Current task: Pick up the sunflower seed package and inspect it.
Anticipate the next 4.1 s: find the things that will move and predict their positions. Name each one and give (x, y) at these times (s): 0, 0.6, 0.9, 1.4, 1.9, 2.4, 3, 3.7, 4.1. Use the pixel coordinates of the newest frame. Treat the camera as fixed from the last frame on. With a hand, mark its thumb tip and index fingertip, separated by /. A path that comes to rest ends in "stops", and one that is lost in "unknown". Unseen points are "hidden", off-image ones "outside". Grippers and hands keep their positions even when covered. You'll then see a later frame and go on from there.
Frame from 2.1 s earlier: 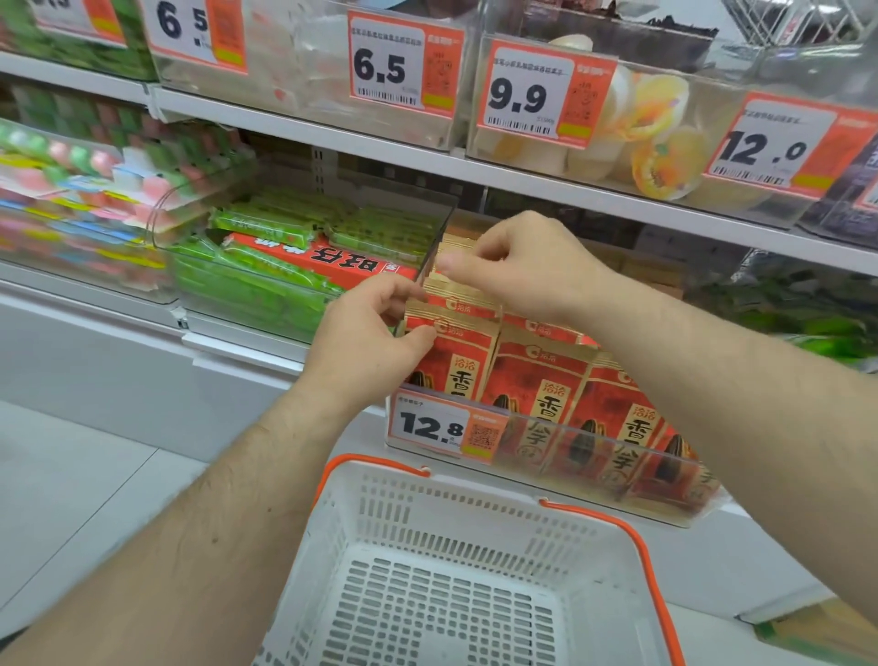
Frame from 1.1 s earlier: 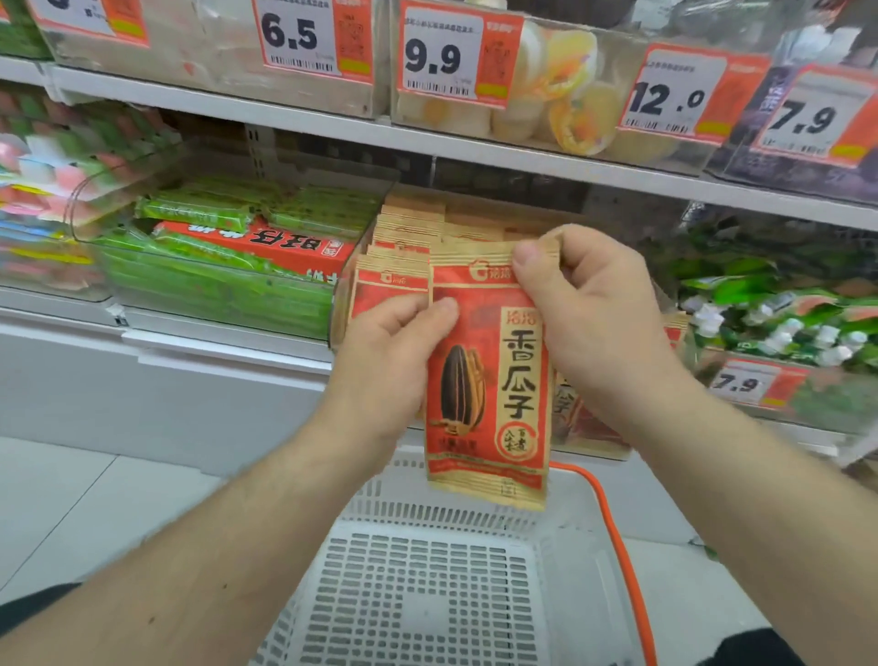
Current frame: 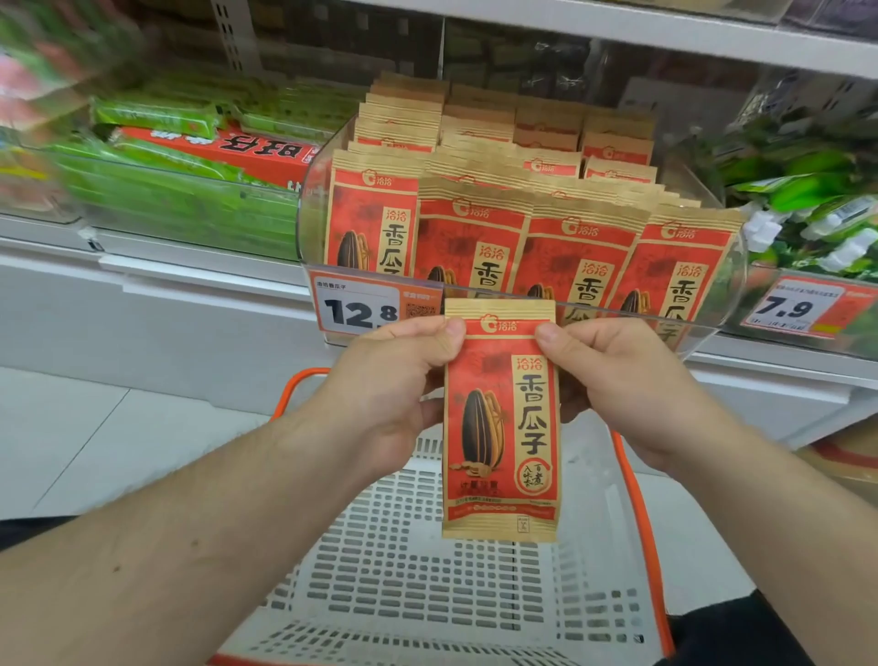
red and tan sunflower seed packet: (501, 419) (488, 423) (485, 421) (479, 428) (481, 428) (492, 449) (493, 468) (504, 467) (496, 456)
left hand: (466, 327)/(480, 324) (453, 330)/(463, 325) (447, 330)/(454, 325) (441, 336)/(446, 331) (438, 343)/(444, 338) (468, 374)/(460, 377) (522, 386)/(494, 394) (510, 381)/(498, 403) (492, 371)/(489, 395)
right hand: (536, 327)/(524, 378) (516, 374)/(518, 413) (508, 397)/(508, 430) (504, 447)/(490, 445) (517, 505)/(489, 450) (512, 536)/(466, 429) (504, 381)/(506, 454) (518, 378)/(513, 410) (502, 433)/(483, 392)

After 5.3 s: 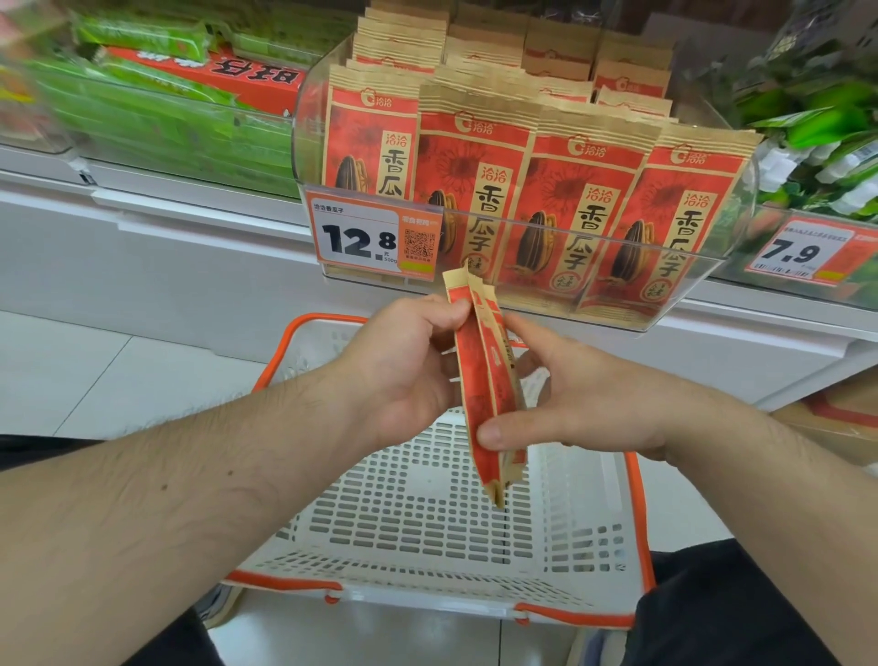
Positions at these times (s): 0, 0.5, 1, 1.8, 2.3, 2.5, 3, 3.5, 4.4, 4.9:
red and tan sunflower seed packet: (487, 386) (491, 379) (500, 376) (491, 382) (482, 376) (477, 373) (474, 378) (483, 398) (489, 374) (513, 373)
left hand: (467, 309)/(497, 315) (473, 302)/(473, 311) (466, 295)/(452, 311) (450, 306)/(452, 315) (438, 307)/(443, 317) (440, 304)/(451, 314) (502, 303)/(479, 322) (511, 344)/(495, 340) (482, 328)/(475, 321) (521, 395)/(505, 383)
right hand: (469, 440)/(457, 315) (463, 385)/(481, 320) (538, 291)/(509, 338) (507, 362)/(506, 399) (505, 405)/(482, 371) (502, 448)/(476, 368) (488, 458)/(467, 369) (507, 318)/(503, 370) (503, 450)/(455, 360) (524, 325)/(518, 344)

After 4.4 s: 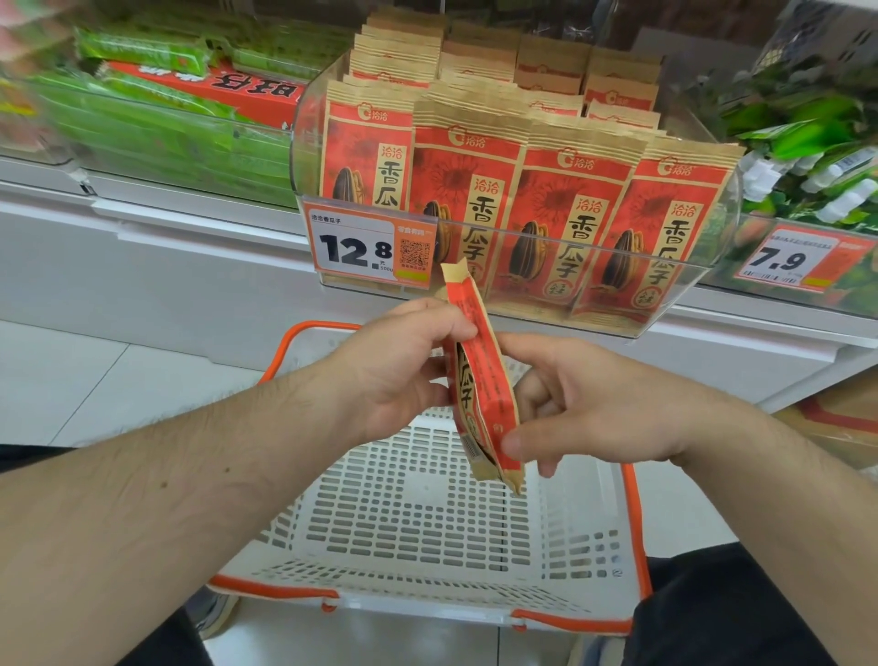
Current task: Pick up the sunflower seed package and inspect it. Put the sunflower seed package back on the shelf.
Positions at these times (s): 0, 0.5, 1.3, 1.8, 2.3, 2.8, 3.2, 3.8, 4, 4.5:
red and tan sunflower seed packet: (483, 380) (506, 379) (517, 407) (505, 411) (496, 408) (481, 435) (497, 324) (372, 14) (378, 20) (357, 82)
left hand: (476, 334)/(469, 328) (514, 400)/(499, 389) (496, 372)/(493, 359) (493, 353)/(503, 384) (473, 351)/(494, 389) (475, 387)/(516, 412) (482, 286)/(491, 300) (278, 77)/(298, 88) (303, 98)/(316, 107) (332, 108)/(276, 39)
right hand: (498, 455)/(450, 366) (517, 331)/(511, 350) (491, 378)/(472, 370) (467, 377)/(451, 387) (527, 432)/(470, 368) (491, 401)/(488, 399) (547, 287)/(528, 299) outside outside (373, 93)/(380, 93)

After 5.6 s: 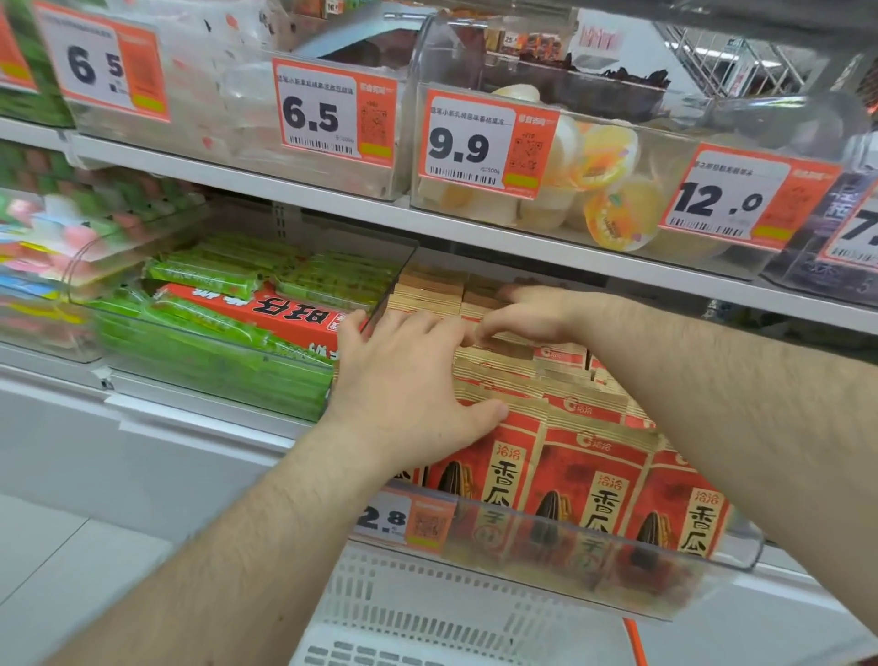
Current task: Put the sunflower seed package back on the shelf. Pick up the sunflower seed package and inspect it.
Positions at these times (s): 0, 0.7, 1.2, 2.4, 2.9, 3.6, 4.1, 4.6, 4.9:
red and tan sunflower seed packet: hidden hidden hidden (523, 352) (679, 475) outside (523, 648) (501, 646) (501, 635)
left hand: (518, 393)/(483, 325) (515, 392)/(481, 332) (514, 390)/(482, 328) (495, 357)/(496, 318) (669, 390)/(660, 477) (509, 525)/(540, 530) (490, 509)/(521, 511) (461, 499)/(493, 509) (457, 497)/(485, 510)
right hand: (469, 332)/(495, 300) (451, 285)/(480, 327) (454, 298)/(495, 330) (588, 397)/(568, 383) (842, 388)/(731, 392) (576, 533)/(557, 588) (550, 577)/(545, 638) outside outside/(502, 632)

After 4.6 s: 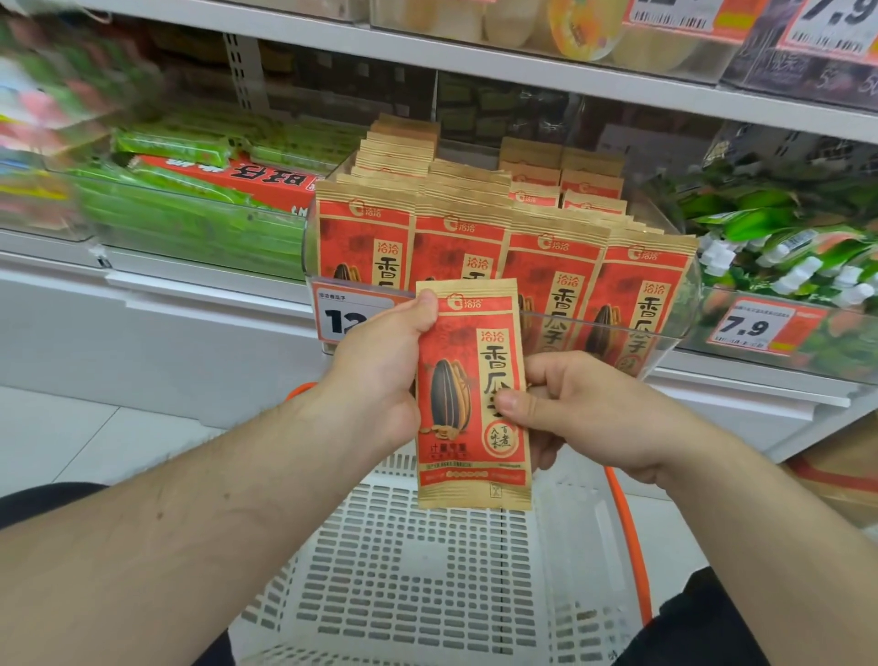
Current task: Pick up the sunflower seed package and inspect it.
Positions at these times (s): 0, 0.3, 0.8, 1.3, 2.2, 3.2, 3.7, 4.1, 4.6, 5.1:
red and tan sunflower seed packet: (472, 394) (472, 388) (501, 402) (504, 434) (514, 432) (527, 421) (532, 425) (519, 420) (505, 411) (514, 426)
left hand: (435, 291)/(465, 305) (432, 293)/(458, 306) (533, 336)/(478, 342) (538, 367)/(516, 371) (510, 348)/(511, 354) (506, 340)/(525, 349) (496, 353)/(513, 363) (478, 348)/(495, 358) (463, 344)/(478, 347) (497, 363)/(468, 369)
right hand: (496, 402)/(481, 412) (496, 458)/(473, 389) (478, 471)/(475, 394) (525, 337)/(528, 384) (530, 458)/(501, 374) (483, 465)/(527, 333) (580, 338)/(568, 376) (545, 384)/(549, 422) (530, 437)/(518, 438) (530, 530)/(493, 424)

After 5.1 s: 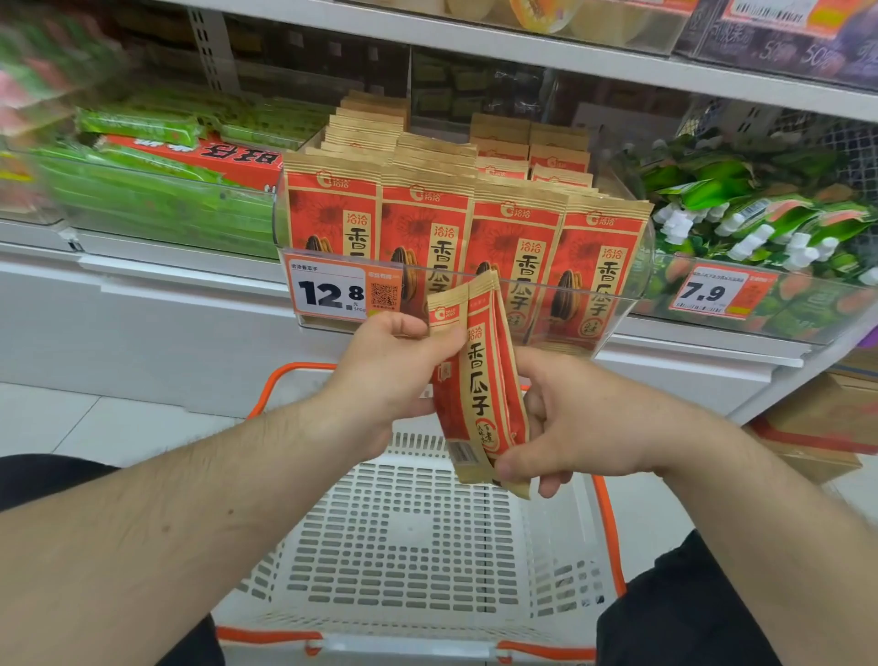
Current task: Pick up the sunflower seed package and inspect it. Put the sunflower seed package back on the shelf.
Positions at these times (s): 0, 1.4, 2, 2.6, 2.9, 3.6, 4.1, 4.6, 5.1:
red and tan sunflower seed packet: (480, 383) (504, 385) (487, 351) (499, 407) (505, 416) (504, 317) (548, 25) (462, 99) (445, 132)
left hand: (464, 326)/(439, 334) (499, 423)/(505, 408) (524, 330)/(497, 337) (466, 344)/(499, 392) (465, 345)/(498, 392) (473, 272)/(496, 282) (440, 79)/(411, 31) (459, 156)/(431, 152) (457, 158)/(434, 159)
right hand: (495, 475)/(460, 381) (508, 323)/(499, 369) (492, 401)/(504, 362) (519, 401)/(487, 391) (502, 406)/(486, 384) (531, 275)/(526, 276) (585, 47)/(582, 27) (483, 85)/(470, 100) (457, 109)/(456, 116)

